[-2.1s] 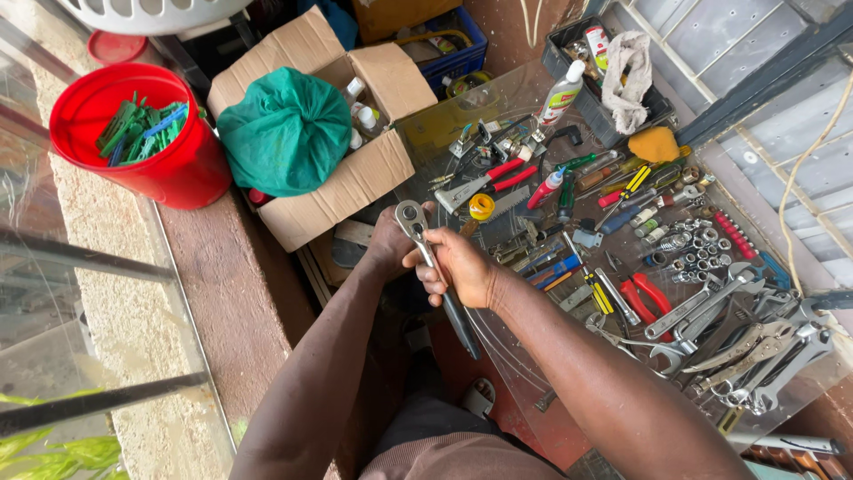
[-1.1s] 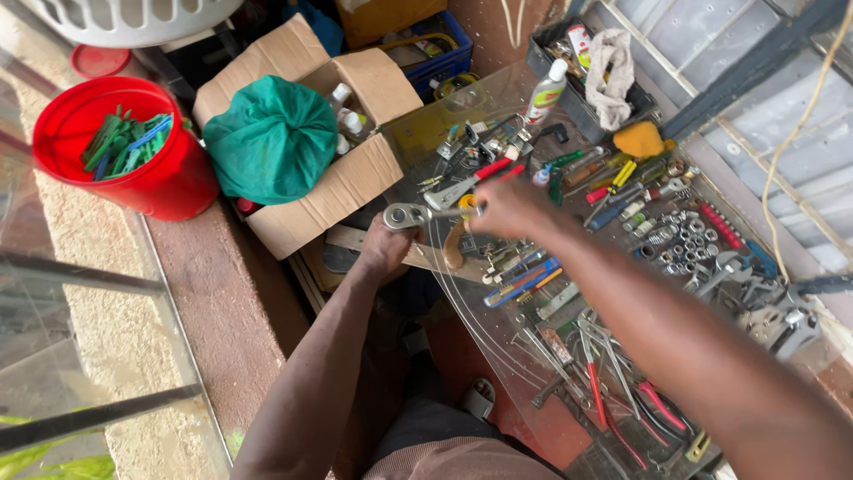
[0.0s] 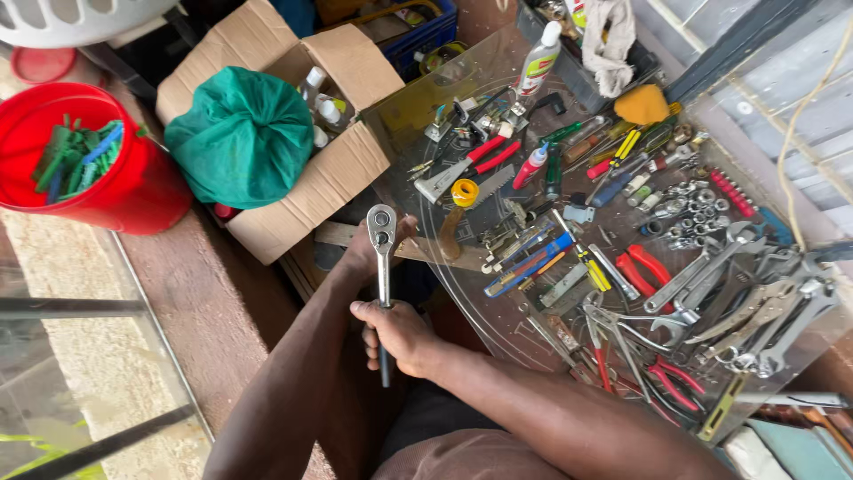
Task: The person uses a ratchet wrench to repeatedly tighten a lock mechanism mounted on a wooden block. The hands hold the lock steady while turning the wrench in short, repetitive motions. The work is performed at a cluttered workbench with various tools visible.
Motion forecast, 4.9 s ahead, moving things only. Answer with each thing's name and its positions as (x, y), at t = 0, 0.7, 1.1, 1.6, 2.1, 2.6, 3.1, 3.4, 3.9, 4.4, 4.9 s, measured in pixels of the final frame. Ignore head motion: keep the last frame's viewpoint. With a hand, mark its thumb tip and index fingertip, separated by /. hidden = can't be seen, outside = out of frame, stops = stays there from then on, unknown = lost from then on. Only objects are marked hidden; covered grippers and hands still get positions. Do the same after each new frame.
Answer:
chrome ratchet wrench with black handle: (384, 293) (450, 183) (452, 236) (406, 295) (436, 169) (430, 270) (453, 224) (429, 167) (367, 287) (444, 179) (458, 236)
left hand: (419, 217)/(407, 228) (421, 217)/(418, 212) (413, 202)/(412, 218) (424, 204)/(409, 230) (421, 215)/(420, 209) (420, 210)/(414, 225) (420, 209)/(418, 211) (414, 201)/(413, 210) (412, 200)/(406, 225) (417, 211)/(420, 204) (414, 214)/(421, 208)
right hand: (358, 299)/(370, 318) (470, 203)/(480, 182) (442, 255)/(476, 263) (372, 315)/(390, 321) (452, 170)/(461, 155) (407, 294)/(437, 303) (457, 254)/(486, 250) (455, 159)/(464, 152) (350, 275)/(354, 311) (460, 176)/(460, 165) (451, 267)/(481, 273)

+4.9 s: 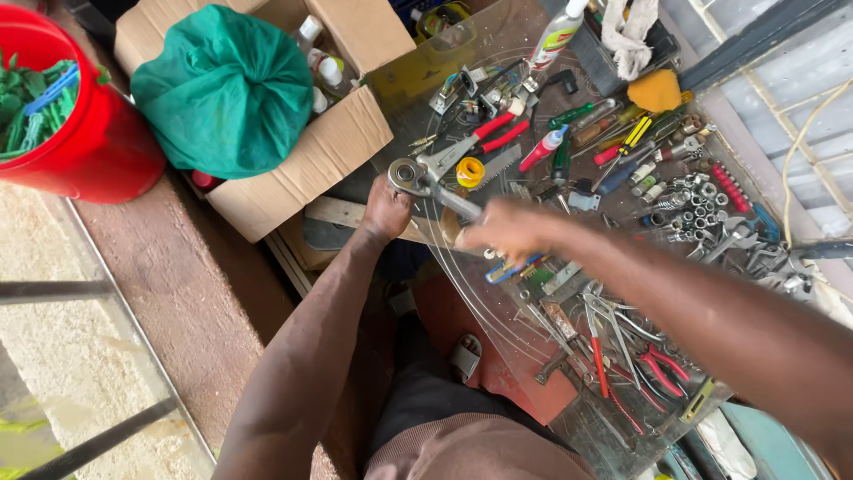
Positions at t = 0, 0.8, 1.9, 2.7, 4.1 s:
chrome ratchet wrench with black handle: (469, 211) (456, 149) (458, 250) (472, 234) (478, 173)
right hand: (461, 244)/(492, 252) (482, 162)/(477, 140) (430, 209)/(427, 226) (444, 185)/(438, 231) (473, 195)/(506, 190)

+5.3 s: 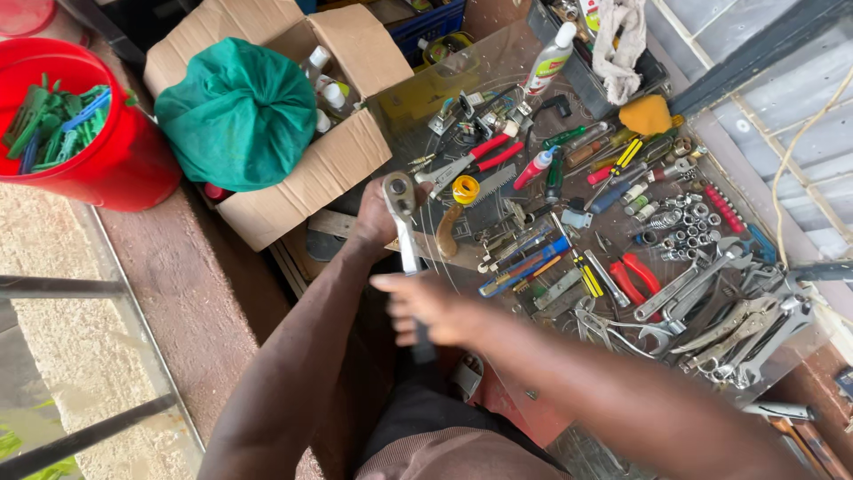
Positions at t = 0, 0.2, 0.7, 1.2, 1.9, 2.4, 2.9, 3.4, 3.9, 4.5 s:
chrome ratchet wrench with black handle: (411, 265) (385, 266) (458, 199) (464, 228) (462, 238) (460, 208) (393, 139) (447, 209) (400, 281) (449, 162)
left hand: (432, 191)/(415, 206) (433, 194)/(408, 213) (416, 204)/(421, 196) (423, 198)/(424, 207) (424, 197)/(414, 215) (416, 197)/(422, 201) (423, 202)/(419, 201) (406, 192)/(401, 204) (425, 198)/(411, 215) (423, 203)/(422, 191)
right hand: (374, 279)/(403, 294) (347, 289)/(363, 306) (471, 235)/(479, 221) (431, 189)/(441, 232) (417, 223)/(438, 247) (472, 236)/(499, 233) (407, 118)/(402, 119) (450, 230)/(495, 240) (367, 313)/(379, 315) (483, 169)/(476, 150)

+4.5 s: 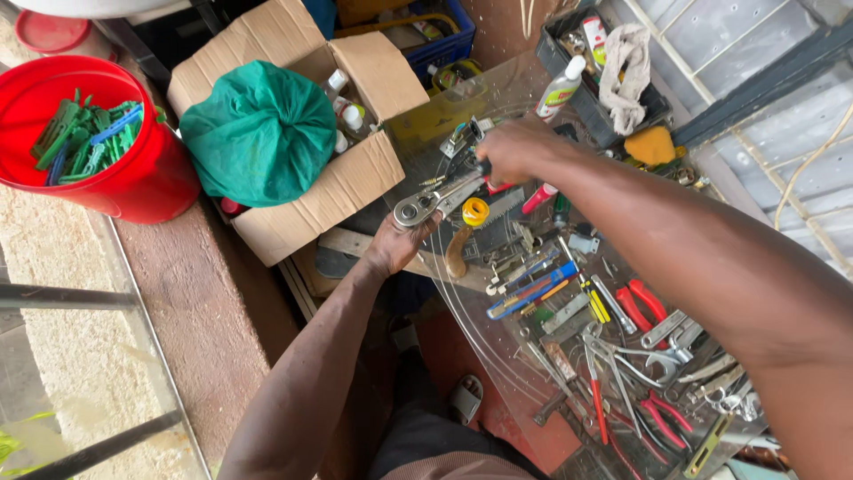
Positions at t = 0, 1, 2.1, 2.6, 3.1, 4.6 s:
chrome ratchet wrench with black handle: (465, 180) (466, 193) (462, 178) (459, 181) (457, 185) (417, 298)
left hand: (438, 219)/(437, 207) (439, 223)/(441, 216) (438, 233)/(417, 212) (366, 152)/(392, 170) (395, 144)/(377, 166) (426, 155)/(404, 186)
right hand: (498, 188)/(491, 170) (437, 202)/(447, 206) (485, 184)/(495, 174) (487, 183)/(496, 178) (485, 204)/(510, 182) (400, 330)/(410, 340)

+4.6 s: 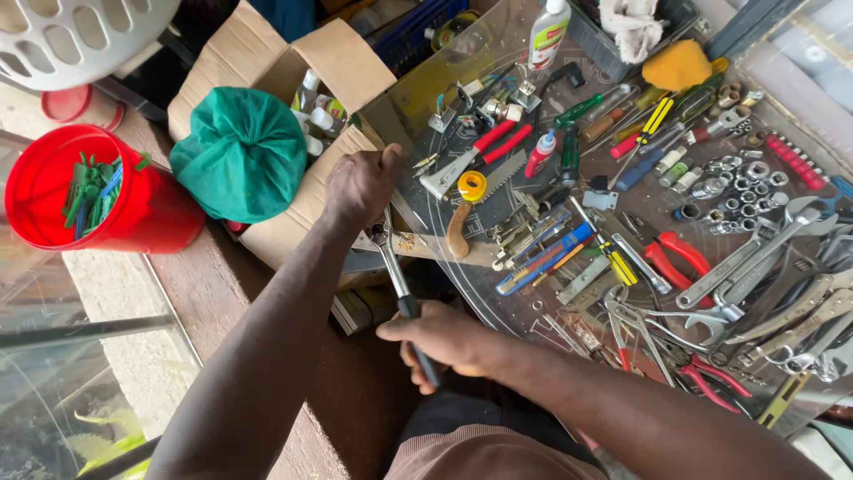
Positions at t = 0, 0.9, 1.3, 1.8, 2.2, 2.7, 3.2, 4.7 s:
chrome ratchet wrench with black handle: (403, 293) (431, 161) (434, 178) (366, 299) (452, 251) (430, 160) (437, 191) (434, 202)
left hand: (393, 150)/(382, 184) (375, 151)/(370, 180) (365, 147)/(359, 176) (389, 147)/(377, 185) (384, 149)/(376, 179) (366, 148)/(366, 164) (359, 138)/(357, 160) (396, 217)/(399, 208)
right hand: (381, 329)/(397, 337) (464, 150)/(461, 141) (469, 187)/(488, 169) (337, 327)/(344, 344) (457, 282)/(474, 274) (462, 151)/(455, 140) (478, 191)/(488, 187) (444, 225)/(459, 200)

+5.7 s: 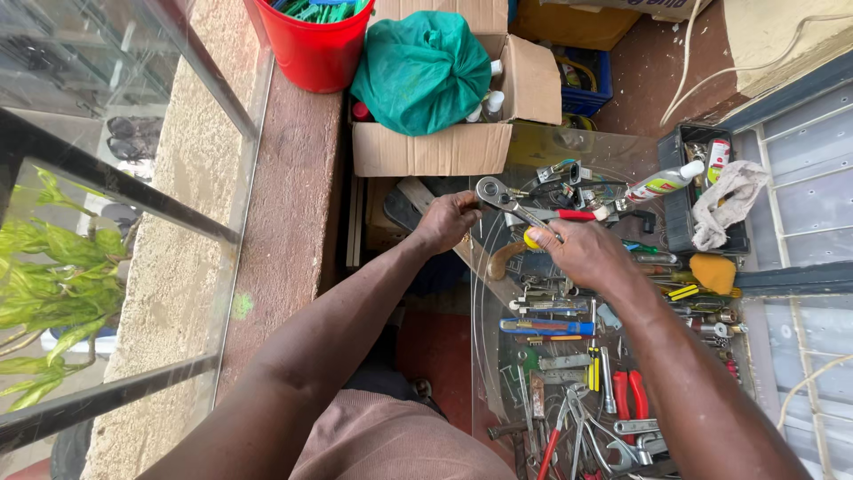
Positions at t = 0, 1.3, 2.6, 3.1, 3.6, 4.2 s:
chrome ratchet wrench with black handle: (538, 223) (556, 203) (548, 188) (498, 268) stops
left hand: (480, 214)/(489, 204) (489, 221)/(479, 219) (489, 225)/(484, 217) (486, 217)/(482, 213) (486, 215)/(489, 196) (493, 221)/(490, 200)
right hand: (533, 231)/(549, 240) (561, 223)/(577, 208) (570, 190)/(560, 180) (469, 282)/(484, 308) (462, 273)/(471, 293) (508, 222)/(478, 249)

